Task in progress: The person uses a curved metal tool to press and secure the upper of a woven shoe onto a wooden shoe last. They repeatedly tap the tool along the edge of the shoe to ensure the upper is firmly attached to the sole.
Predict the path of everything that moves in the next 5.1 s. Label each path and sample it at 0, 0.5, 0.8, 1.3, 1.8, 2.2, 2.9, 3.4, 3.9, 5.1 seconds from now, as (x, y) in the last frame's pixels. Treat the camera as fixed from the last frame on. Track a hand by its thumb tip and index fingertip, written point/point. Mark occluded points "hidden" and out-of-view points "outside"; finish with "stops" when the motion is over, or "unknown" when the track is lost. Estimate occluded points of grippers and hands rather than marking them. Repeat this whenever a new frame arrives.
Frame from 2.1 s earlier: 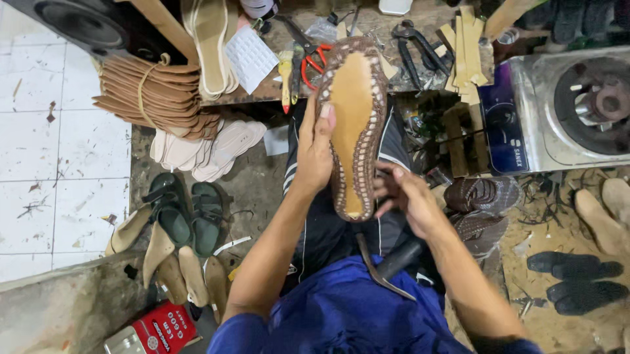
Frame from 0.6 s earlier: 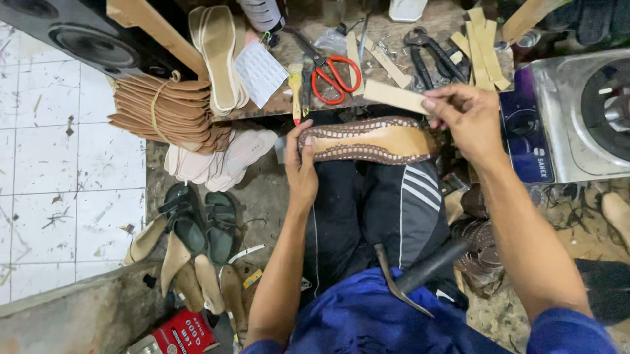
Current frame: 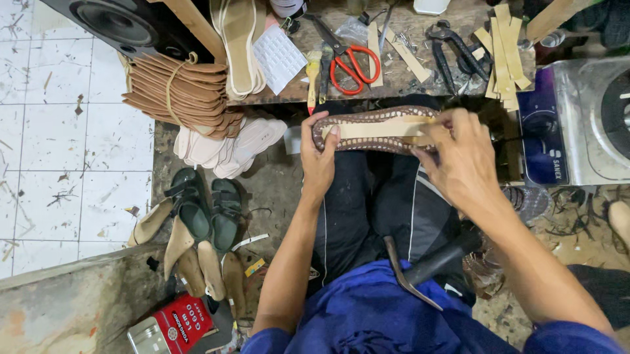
brown woven shoe with tan insole: (374, 132) (390, 127) (388, 126) (387, 125) (387, 128) (386, 127) (387, 125) (389, 126) (414, 117) hidden
beige cardboard shank strip: (379, 128) (384, 126) (381, 125) (375, 126) (380, 127) (380, 128) (382, 123) (382, 125) (402, 112) hidden
curved metal hammer with black handle: (423, 269) (423, 191) (396, 151) (411, 148) (492, 198) (466, 154) (382, 154) (376, 161) (427, 274) hidden
left hand: (335, 129)/(326, 114) (342, 125)/(332, 112) (340, 126)/(330, 112) (338, 129)/(329, 113) (337, 128)/(328, 112) (335, 129)/(324, 112) (359, 146)/(330, 113) (356, 145)/(330, 111) (385, 149)/(388, 90) (339, 173)/(330, 184)
right hand: (420, 168)/(423, 148) (425, 222)/(434, 202) (390, 173)/(401, 167) (402, 176)/(413, 161) (443, 178)/(448, 170) (450, 173)/(446, 176) (373, 171)/(379, 159) (369, 189)/(376, 179) (456, 225)/(460, 212) unknown

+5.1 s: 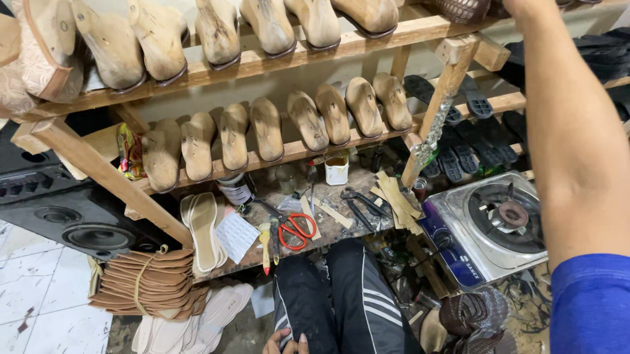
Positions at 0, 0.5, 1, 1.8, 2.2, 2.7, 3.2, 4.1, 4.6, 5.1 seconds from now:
wooden shoe last with insole: (369, 12) (365, 12) (356, 127) (338, 346) outside outside (327, 294) (313, 304) (321, 298) (321, 298)
brown woven shoe upper: hidden hidden hidden hidden hidden hidden hidden (482, 336) outside outside
left hand: (302, 329)/(296, 344) (305, 330)/(301, 344) (296, 331)/(297, 330) (334, 347)/(335, 308) outside/(336, 326) (312, 349)/(301, 308) (277, 315)/(273, 301) (371, 294)/(365, 252) outside/(344, 334) outside/(282, 348)

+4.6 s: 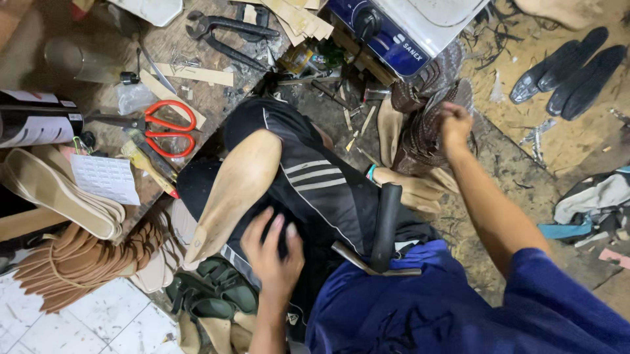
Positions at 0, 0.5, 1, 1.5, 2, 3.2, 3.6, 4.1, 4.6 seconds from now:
wooden shoe last with insole: (234, 192) (234, 192) (234, 192) (234, 192) (234, 192) (234, 192) (234, 192) (247, 181) (250, 179)
brown woven shoe upper: (433, 126) (443, 119) (539, 83) (436, 98) (340, 86) (252, 169) (205, 193) (237, 174) (233, 170)
stack of brown woven uppers: (423, 143) (423, 143) (451, 133) (461, 149) (438, 142) (412, 168) stops
left hand: (289, 226)/(275, 216) (256, 259)/(229, 250) (401, 185)/(401, 158) (392, 157)/(388, 158) (320, 155)/(318, 144) (248, 261)/(217, 252) (202, 286)/(170, 282) (229, 244)/(209, 238) (223, 249)/(201, 238)
right hand: (443, 104)/(440, 96) (463, 107)/(465, 108) (505, 133)/(515, 131) (413, 180)/(425, 156) (442, 155)/(464, 141) (317, 65)/(316, 69) (296, 88)/(298, 86) (287, 107)/(296, 105) (300, 97)/(304, 98)

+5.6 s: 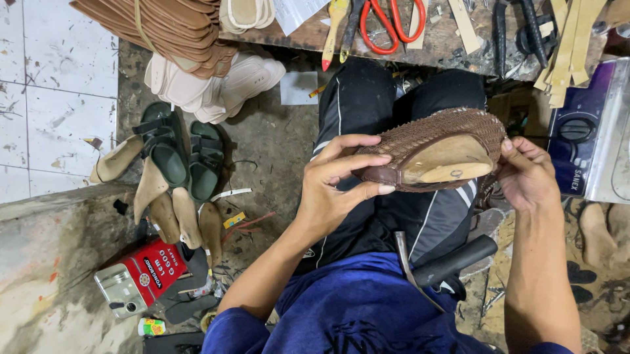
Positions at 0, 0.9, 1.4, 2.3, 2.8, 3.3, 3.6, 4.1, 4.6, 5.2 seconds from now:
wooden shoe last with insole: (443, 159) (428, 155) (444, 157) (503, 182) (442, 151) (438, 150) (466, 125) (391, 48) (416, 93) (445, 140)
brown woven shoe upper: (438, 143) (449, 143) (468, 150) (480, 165) (467, 149) (444, 163) (477, 120) (414, 34) (438, 86) (458, 132)
black metal lasting pincers: (516, 29) (516, 29) (516, 29) (516, 29) (516, 29) (516, 29) (516, 29) outside outside (501, 151)
left hand: (386, 190)/(385, 159) (365, 179)/(363, 153) (371, 164)/(379, 147) (471, 228)/(479, 196) (372, 157)/(371, 131) (514, 200)/(558, 178) (475, 129)/(491, 84) (395, 6)/outside (431, 71)/(437, 6) (445, 138)/(481, 96)
right hand: (506, 143)/(508, 147) (513, 149)/(511, 155) (525, 156)/(523, 161) (513, 144)/(500, 131) (530, 158)/(528, 163) (550, 184)/(539, 181) (613, 83)/(595, 94) outside outside/(613, 78) (485, 199)/(495, 173)

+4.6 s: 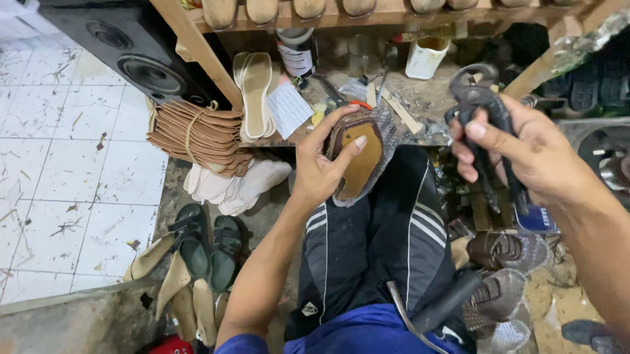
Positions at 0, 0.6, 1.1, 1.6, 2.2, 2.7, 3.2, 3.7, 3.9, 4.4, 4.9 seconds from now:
wooden shoe last with insole: (356, 155) (379, 180) (356, 161) (353, 163) (378, 227) (379, 227) (377, 231) (422, 207) (390, 198) (358, 189) (380, 281)
brown woven shoe upper: (369, 149) (387, 174) (361, 147) (356, 153) (376, 225) (379, 225) (379, 227) (402, 206) (368, 183) (360, 205) (375, 257)
black metal lasting pincers: (484, 128) (419, 183) (376, 167) (363, 185) (408, 186) (399, 189) (386, 310) (421, 319) stops
left hand: (362, 142)/(354, 109) (383, 181)/(387, 148) (358, 160)/(352, 120) (344, 146)/(343, 113) (383, 196)/(381, 168) (385, 205)/(385, 175) (378, 210)/(374, 184) (351, 192)/(345, 158) (364, 197)/(356, 170) (334, 177)/(348, 170) (366, 293)/(354, 243)
right hand: (473, 126)/(468, 129) (417, 216)/(425, 200) (372, 191)/(389, 184) (370, 208)/(378, 199) (411, 202)/(413, 211) (404, 215)/(410, 211) (405, 275)/(402, 273) (450, 247)/(429, 228) (427, 257)/(432, 219) (416, 237)/(410, 216) (416, 248)/(411, 234)

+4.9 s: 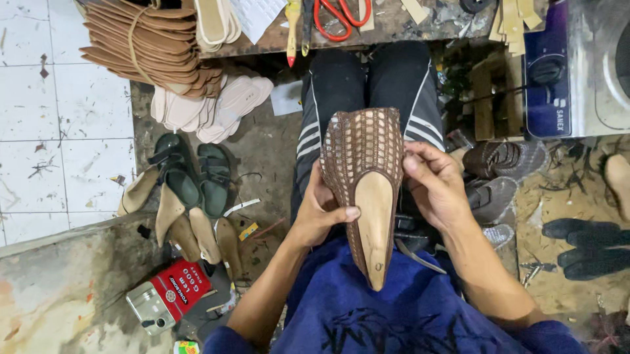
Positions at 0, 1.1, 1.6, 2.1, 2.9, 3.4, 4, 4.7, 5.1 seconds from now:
wooden shoe last with insole: (370, 197) (372, 205) (370, 203) (371, 207) (373, 207) (370, 208) (371, 216) (369, 72) (353, 79)
brown woven shoe upper: (364, 172) (369, 175) (366, 173) (369, 177) (370, 175) (368, 175) (369, 187) (356, 75) (348, 74)
black metal lasting pincers: (408, 234) (408, 234) (408, 234) (408, 234) (408, 234) (408, 234) (408, 234) (366, 219) (428, 150)
left hand: (354, 210)/(341, 159) (330, 166)/(328, 173) (330, 165)/(328, 165) (332, 163)/(328, 166) (335, 162)/(337, 163) (333, 163)/(333, 171) (337, 176)/(381, 165) (400, 91)/(386, 85) (384, 83)/(386, 42)
right hand: (411, 159)/(406, 144) (410, 163)/(417, 166) (406, 161)/(411, 161) (407, 165)/(412, 165) (407, 165)/(413, 165) (406, 166)/(411, 166) (401, 173)/(384, 161) (357, 228)/(359, 204) (416, 150)/(408, 140)

